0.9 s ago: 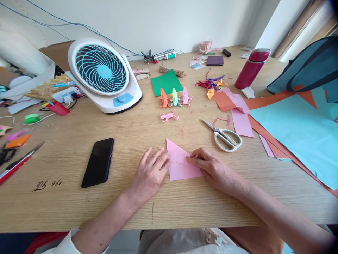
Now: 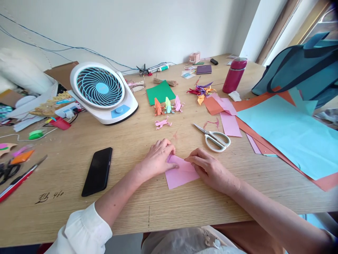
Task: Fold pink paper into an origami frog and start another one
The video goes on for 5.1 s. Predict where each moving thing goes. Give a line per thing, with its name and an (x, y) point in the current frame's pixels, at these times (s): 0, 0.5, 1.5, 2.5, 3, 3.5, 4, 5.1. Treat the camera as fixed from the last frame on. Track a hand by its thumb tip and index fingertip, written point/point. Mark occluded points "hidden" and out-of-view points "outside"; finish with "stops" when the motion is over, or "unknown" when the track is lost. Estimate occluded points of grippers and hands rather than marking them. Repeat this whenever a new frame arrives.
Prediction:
folded pink paper: (180, 173) (181, 177) (197, 154) (193, 172) (190, 179) (191, 176) stops
left hand: (177, 166)/(174, 156) (178, 169)/(173, 165) (197, 151)/(189, 155) (185, 154)/(183, 161) (184, 156)/(184, 158) stops
right hand: (195, 164)/(182, 162) (195, 165)/(186, 162) (195, 160)/(192, 159) (203, 158)/(195, 156) (193, 170)/(186, 167) (197, 186)/(192, 182) (206, 223)/(197, 216) (202, 221)/(194, 203)

